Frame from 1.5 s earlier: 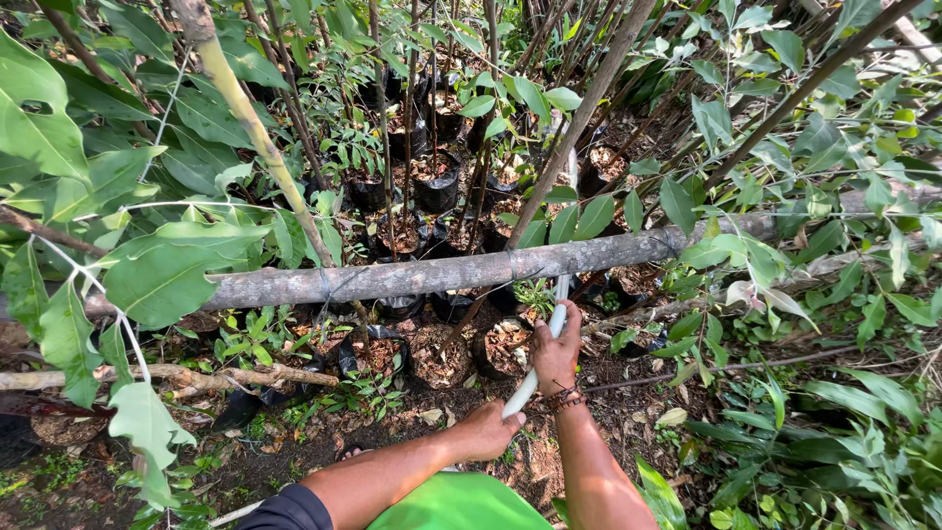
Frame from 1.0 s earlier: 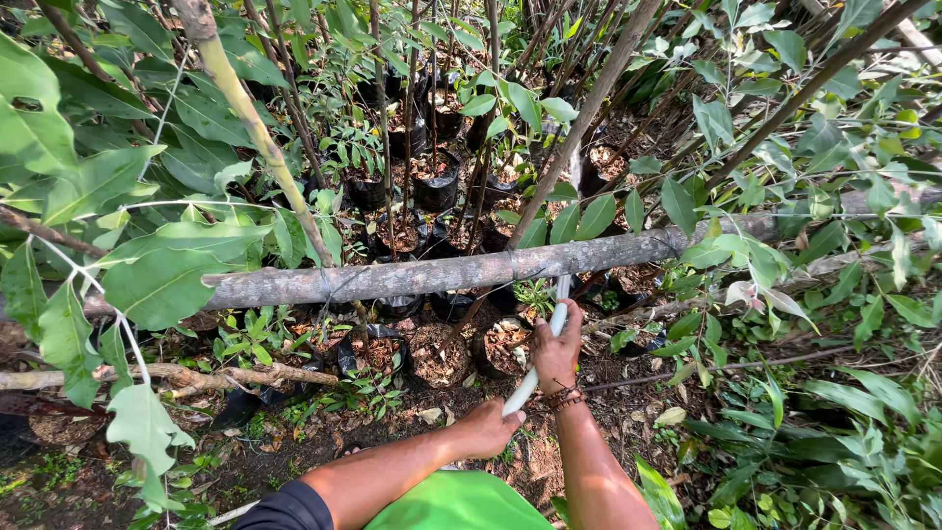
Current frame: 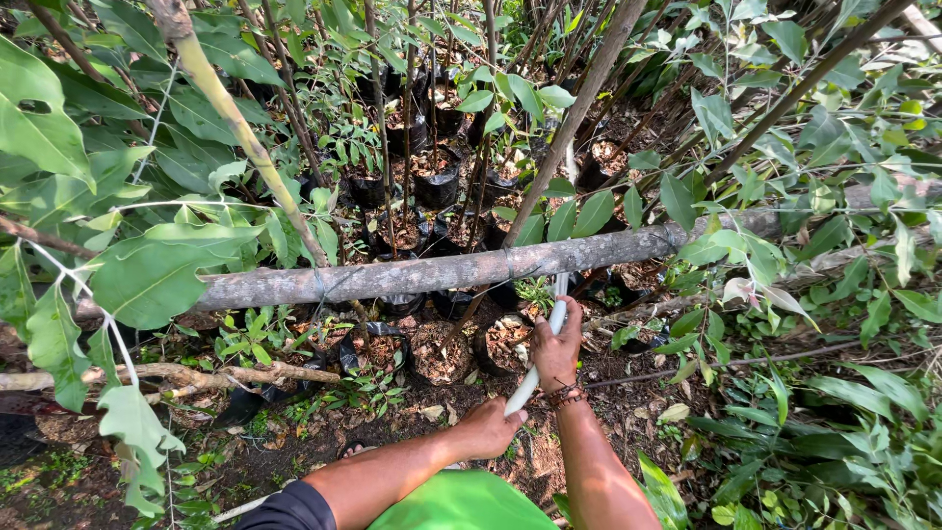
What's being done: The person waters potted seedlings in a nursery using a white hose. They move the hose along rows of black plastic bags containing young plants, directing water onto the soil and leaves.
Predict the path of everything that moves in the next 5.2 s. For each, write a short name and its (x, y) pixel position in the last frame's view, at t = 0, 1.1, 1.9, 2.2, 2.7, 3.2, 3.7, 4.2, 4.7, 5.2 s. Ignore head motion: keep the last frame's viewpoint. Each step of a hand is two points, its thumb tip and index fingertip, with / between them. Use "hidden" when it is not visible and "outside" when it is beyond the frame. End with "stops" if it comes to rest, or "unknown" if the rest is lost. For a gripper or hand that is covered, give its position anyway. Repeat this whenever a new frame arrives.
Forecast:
right hand: (538, 320)/(556, 299) (541, 320)/(560, 298) (524, 319)/(540, 295) (518, 318)/(532, 294) stops

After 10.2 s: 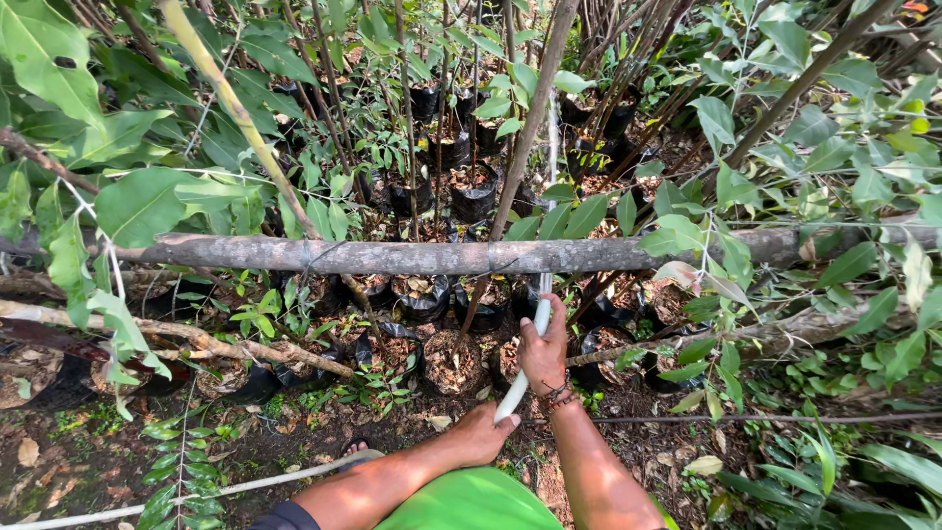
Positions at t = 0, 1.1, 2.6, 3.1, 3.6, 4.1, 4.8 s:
white garden hose: (514, 395) (514, 395) (519, 400) (510, 393) (455, 406) (423, 394) (430, 391)
left hand: (515, 420)/(499, 422) (515, 422)/(500, 423) (520, 422)/(504, 426) (513, 419)/(498, 421) (455, 429)/(440, 445) (428, 416)/(418, 433) (437, 412)/(425, 429)
right hand: (523, 321)/(540, 295) (523, 322)/(539, 296) (527, 326)/(544, 299) (521, 320)/(539, 294) (475, 332)/(499, 308) (432, 316)/(449, 285) (436, 312)/(451, 283)

